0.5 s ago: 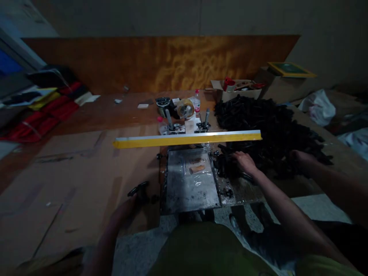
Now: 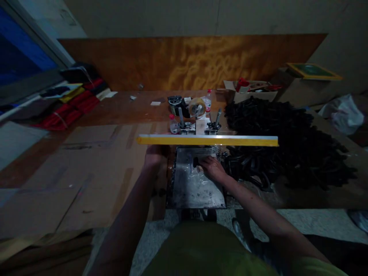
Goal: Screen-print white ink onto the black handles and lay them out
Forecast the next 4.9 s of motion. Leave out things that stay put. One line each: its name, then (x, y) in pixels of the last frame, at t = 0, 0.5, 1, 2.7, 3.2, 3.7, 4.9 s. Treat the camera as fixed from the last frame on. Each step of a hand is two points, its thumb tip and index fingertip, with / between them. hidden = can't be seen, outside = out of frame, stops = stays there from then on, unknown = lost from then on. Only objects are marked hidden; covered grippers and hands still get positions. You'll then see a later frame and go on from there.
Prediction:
aluminium printing screen with green mesh: (207, 141) (199, 178) (200, 178) (205, 137) (205, 137) (200, 167) (197, 176)
small wooden squeegee: (200, 127) (199, 139) (201, 165) (198, 128) (198, 128) (198, 128) (194, 161)
black curved handle: (200, 162) hidden hidden hidden (141, 189) stops
black curved handle: hidden hidden hidden (229, 164) (206, 159) hidden hidden
left hand: (161, 135)/(170, 144) (176, 176)/(174, 169) (175, 176)/(175, 171) unknown
right hand: (204, 168)/(200, 164) (203, 144)/(199, 136) (205, 168)/(201, 169) (229, 167)/(234, 166) (211, 163)/(208, 159) unknown

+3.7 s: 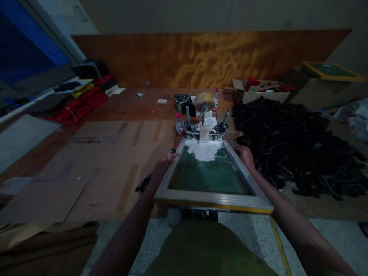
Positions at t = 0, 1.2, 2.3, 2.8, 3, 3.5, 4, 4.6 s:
aluminium printing screen with green mesh: (208, 170) (203, 178) (216, 138) (216, 138) (216, 138) (216, 138) (209, 170) (203, 178)
small wooden squeegee: (204, 133) (201, 163) (209, 127) (209, 127) (209, 127) (209, 127) (209, 127) (203, 157)
black curved handle: hidden hidden (201, 164) (175, 175) (165, 180) (138, 192) stops
black curved handle: hidden hidden hidden (236, 161) (238, 159) (208, 162) hidden hidden
left hand: (171, 153)/(178, 155) (180, 173)/(180, 169) (191, 170)/(195, 173) unknown

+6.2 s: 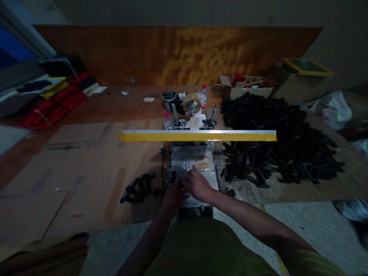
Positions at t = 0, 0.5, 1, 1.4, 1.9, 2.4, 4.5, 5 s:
black curved handle: (149, 182) (149, 182) (149, 182) (149, 182) (146, 179) (144, 179) (131, 124) (131, 124)
black curved handle: (144, 184) (144, 184) (144, 184) (144, 184) (139, 183) (135, 185) (126, 124) (126, 124)
black curved handle: (137, 188) (137, 188) (137, 188) (137, 188) (131, 189) (126, 189) (121, 125) (121, 125)
black curved handle: (129, 196) (129, 196) (129, 196) (129, 196) (121, 197) (116, 195) (116, 126) (116, 126)
black curved handle: (175, 179) (117, 209) (119, 206) (120, 203) (119, 205) (113, 202) (110, 127) (110, 127)
black curved handle: hidden (233, 148) (208, 157) (192, 161) (198, 160) (198, 160) (198, 160) (194, 163)
left hand: (176, 179)/(183, 182) (119, 207)/(128, 209) unknown
right hand: (184, 182)/(185, 180) (232, 153)/(231, 152) (216, 160)/(209, 155) (190, 167)/(185, 162) (139, 191)/(143, 184) (139, 191)/(141, 188) (140, 182)/(139, 176) (192, 168)/(190, 157)

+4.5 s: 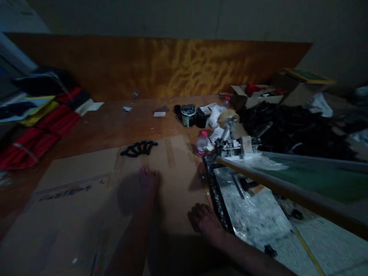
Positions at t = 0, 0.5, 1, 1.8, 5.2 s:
aluminium printing screen with green mesh: (305, 180) (305, 180) (290, 203) (268, 208) (258, 197)
small wooden squeegee: (247, 146) (247, 146) (247, 146) (252, 178) (246, 153)
left hand: (158, 171)/(148, 166) (193, 193)/(190, 189) (253, 200)/(251, 199) (242, 212)/(227, 202) (252, 205)/(246, 199)
right hand: (195, 224)/(189, 216) (256, 197)/(249, 183) (283, 171)/(273, 169) (260, 183)/(255, 181) (279, 174)/(269, 168)

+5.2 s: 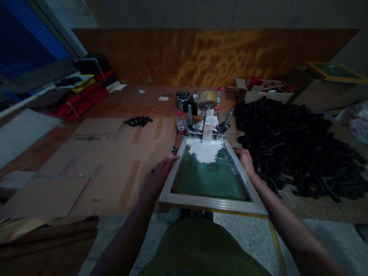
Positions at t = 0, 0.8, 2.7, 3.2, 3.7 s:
aluminium printing screen with green mesh: (209, 172) (205, 176) (215, 137) (221, 137) (206, 177)
small wooden squeegee: (207, 133) (206, 166) (212, 124) stops
black curved handle: hidden hidden (239, 167) (205, 162) hidden
left hand: (173, 156)/(179, 158) (180, 171)/(180, 166) unknown
right hand: (230, 156)/(226, 151) (213, 168)/(208, 167) (241, 171)/(243, 166) (206, 166)/(201, 162) (227, 145)/(226, 135)

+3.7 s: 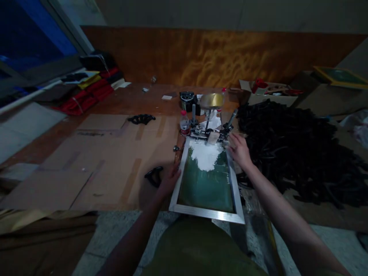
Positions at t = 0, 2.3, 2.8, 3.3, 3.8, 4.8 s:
aluminium printing screen with green mesh: (207, 178) (215, 141) (215, 141) (213, 170) (206, 176) (207, 178)
small wooden squeegee: (213, 138) (213, 138) (213, 138) (213, 138) (209, 144) (207, 146)
black curved handle: hidden (137, 185) (140, 183) (144, 181) stops
black curved handle: hidden (237, 178) (212, 162) hidden hidden hidden
left hand: (181, 170)/(181, 164) (153, 183)/(151, 184) (156, 154)/(161, 157) (174, 154)/(182, 156) (183, 173)/(181, 167) (182, 172)/(180, 165)
right hand: (230, 146)/(229, 136) (243, 180)/(239, 178) (218, 167)/(213, 163) (233, 157)/(229, 151) (210, 148)/(210, 146) (208, 151)/(205, 145)

